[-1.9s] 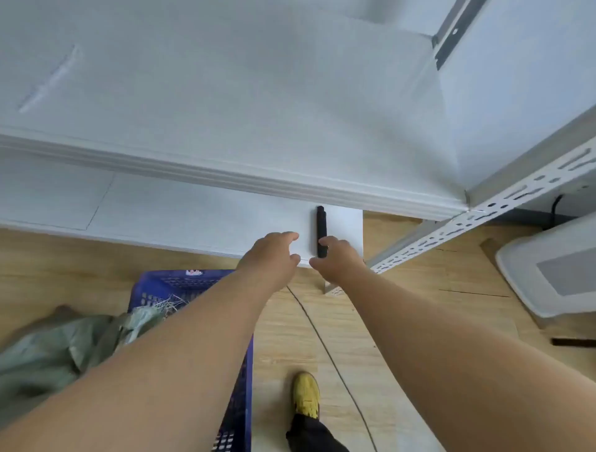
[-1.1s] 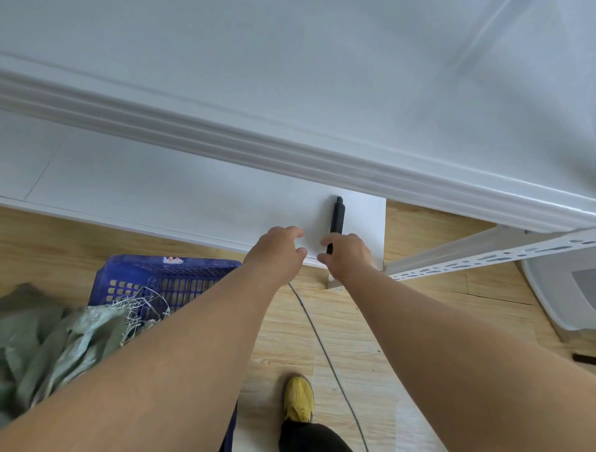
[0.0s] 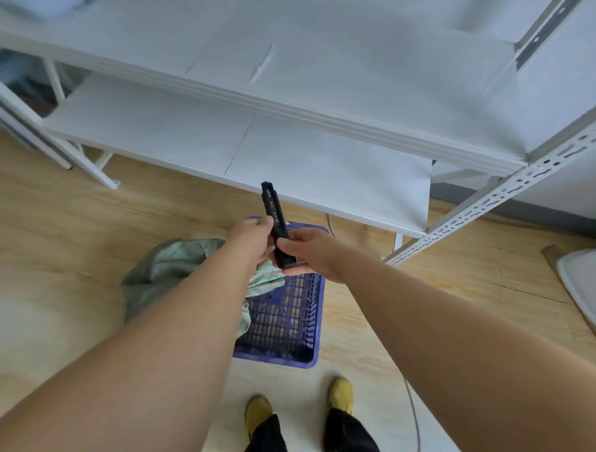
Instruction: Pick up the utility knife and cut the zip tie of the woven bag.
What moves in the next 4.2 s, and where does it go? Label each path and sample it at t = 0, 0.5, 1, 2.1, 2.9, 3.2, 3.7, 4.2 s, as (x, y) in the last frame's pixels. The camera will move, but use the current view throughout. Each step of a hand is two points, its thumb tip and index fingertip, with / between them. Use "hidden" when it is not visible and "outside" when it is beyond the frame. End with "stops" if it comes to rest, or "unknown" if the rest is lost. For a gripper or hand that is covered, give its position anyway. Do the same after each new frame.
black utility knife: (278, 226) (265, 302) (229, 360) (230, 312) (213, 297) (174, 311) (149, 310) (152, 302)
green woven bag: (172, 280) (172, 280) (172, 280) (160, 332) (158, 353) (138, 363) (116, 374) (122, 378)
left hand: (270, 219)/(280, 227) (259, 287)/(268, 281) (221, 321)/(233, 324) (223, 298)/(220, 291) (188, 311)/(180, 297) (171, 320)/(162, 316) (118, 326)/(126, 311) (140, 331)/(132, 326)
right hand: (277, 243)/(274, 247) (265, 297)/(258, 303) (231, 332)/(225, 356) (230, 292)/(227, 308) (195, 297)/(199, 288) (158, 316)/(157, 309) (125, 315)/(132, 306) (130, 311)/(137, 299)

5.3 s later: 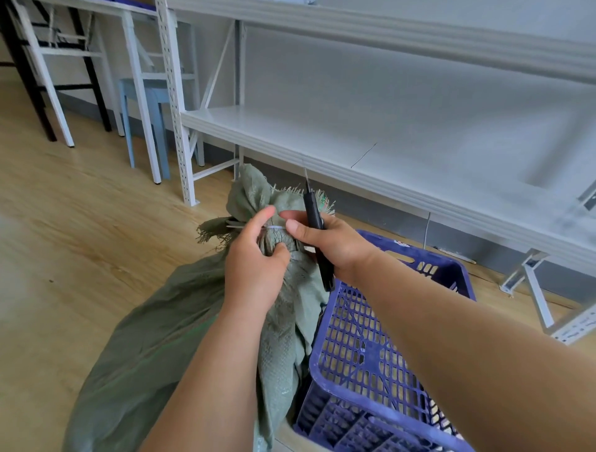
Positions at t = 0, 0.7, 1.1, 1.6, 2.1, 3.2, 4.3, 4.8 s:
black utility knife: (318, 235) (324, 234) (316, 237) (327, 241) (323, 267) (329, 272) (319, 273) (315, 272)
green woven bag: (186, 340) (181, 345) (184, 347) stops
left hand: (281, 242)/(274, 200) (299, 267)/(286, 231) (286, 261)/(280, 229) (293, 256)/(274, 235) (283, 246)/(262, 227) stops
right hand: (283, 227)/(279, 218) (293, 243)/(294, 233) (284, 250)/(278, 234) (294, 237)/(293, 228) (314, 260)/(316, 253) (314, 270)/(320, 262) (309, 268)/(315, 265) (305, 267)/(309, 263)

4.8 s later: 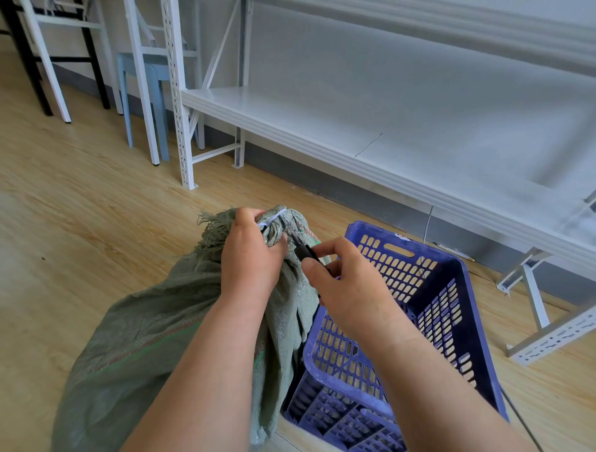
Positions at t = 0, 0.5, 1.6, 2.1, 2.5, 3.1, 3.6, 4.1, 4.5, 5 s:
black utility knife: (315, 261) (337, 267) (331, 253) (329, 259) (329, 262) (327, 253) (323, 257) (333, 281) (338, 284) (348, 265)
left hand: (282, 228)/(260, 211) (293, 232)/(273, 201) (286, 231)/(275, 207) (284, 231)/(271, 206) (288, 232)/(273, 207) (289, 232)/(276, 208) (290, 230)/(274, 206) (290, 228)/(277, 205) (281, 223)/(269, 199) (293, 228)/(282, 211)
right hand: (304, 255)/(308, 251) (324, 241)/(316, 248) (322, 249)/(323, 246) (316, 255)/(317, 249) (323, 246)/(317, 252) (322, 251)/(322, 248) (320, 246)/(314, 250) (322, 242)/(310, 249) (325, 241)/(309, 257) (339, 221)/(324, 240)

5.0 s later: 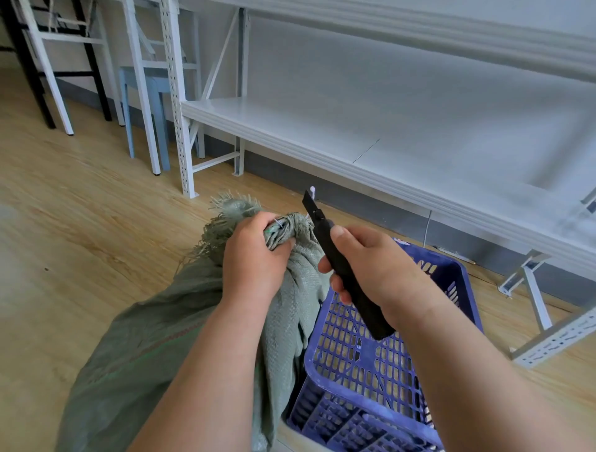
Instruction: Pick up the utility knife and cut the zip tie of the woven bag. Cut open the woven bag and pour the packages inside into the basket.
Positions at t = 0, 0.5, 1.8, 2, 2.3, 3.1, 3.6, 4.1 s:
black utility knife: (345, 270) (347, 279) (346, 271) (352, 243) (348, 223) (427, 178) (465, 185) (589, 71)
green woven bag: (177, 340) (174, 339) (175, 342) (178, 342) (180, 342) (335, 271) stops
white zip tie: (312, 196) (312, 196) (312, 196) (312, 196) (342, 196) (399, 197) (469, 182) outside
left hand: (291, 235)/(280, 219) (277, 233)/(264, 215) (284, 233)/(270, 217) (287, 237)/(277, 222) (296, 240)/(289, 223) (375, 214)/(363, 182) (404, 194)/(404, 197) (504, 81)/(508, 76)
right hand: (335, 228)/(321, 246) (333, 235)/(321, 252) (338, 228)/(328, 240) (303, 222)/(328, 227) (321, 218)/(332, 217) (404, 180)/(408, 176) (441, 175)/(442, 175) (556, 60)/(552, 63)

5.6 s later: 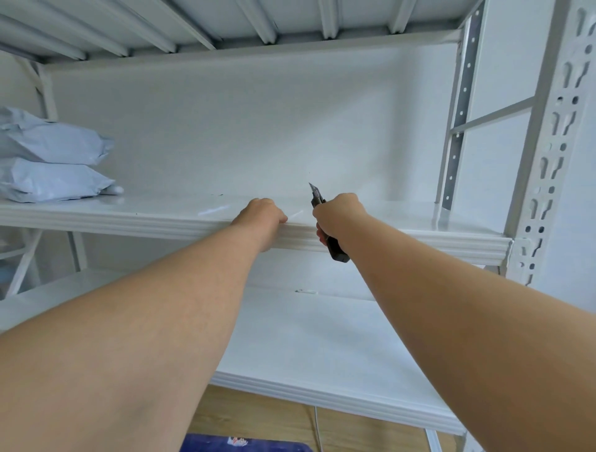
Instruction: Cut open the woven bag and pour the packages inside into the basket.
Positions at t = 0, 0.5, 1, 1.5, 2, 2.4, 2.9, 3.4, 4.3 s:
black utility knife: hidden (308, 239) (114, 420) outside outside outside outside outside outside
left hand: (271, 231)/(286, 227) (239, 231)/(240, 197) (52, 412)/(80, 385) outside outside outside outside outside outside

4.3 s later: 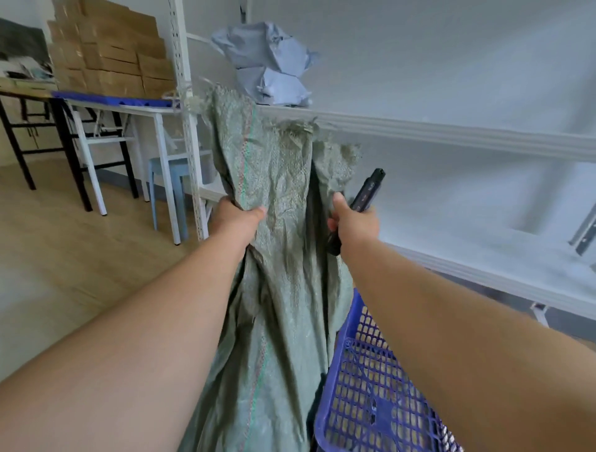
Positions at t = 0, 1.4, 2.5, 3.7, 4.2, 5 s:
black utility knife: (357, 208) (436, 346) (316, 351) (334, 311) (346, 317) (353, 280)
green woven bag: (275, 312) (330, 393) (283, 432) (291, 391) (282, 374) (299, 344)
left hand: (263, 202)/(232, 201) (362, 354)/(368, 333) (308, 374)/(286, 332) (290, 348)/(278, 307) (214, 350)/(212, 346) (300, 292)/(296, 261)
right hand: (335, 195)/(343, 203) (422, 339)/(426, 339) (306, 377)/(311, 358) (320, 314)/(324, 316) (333, 323)/(338, 321) (335, 280)/(347, 280)

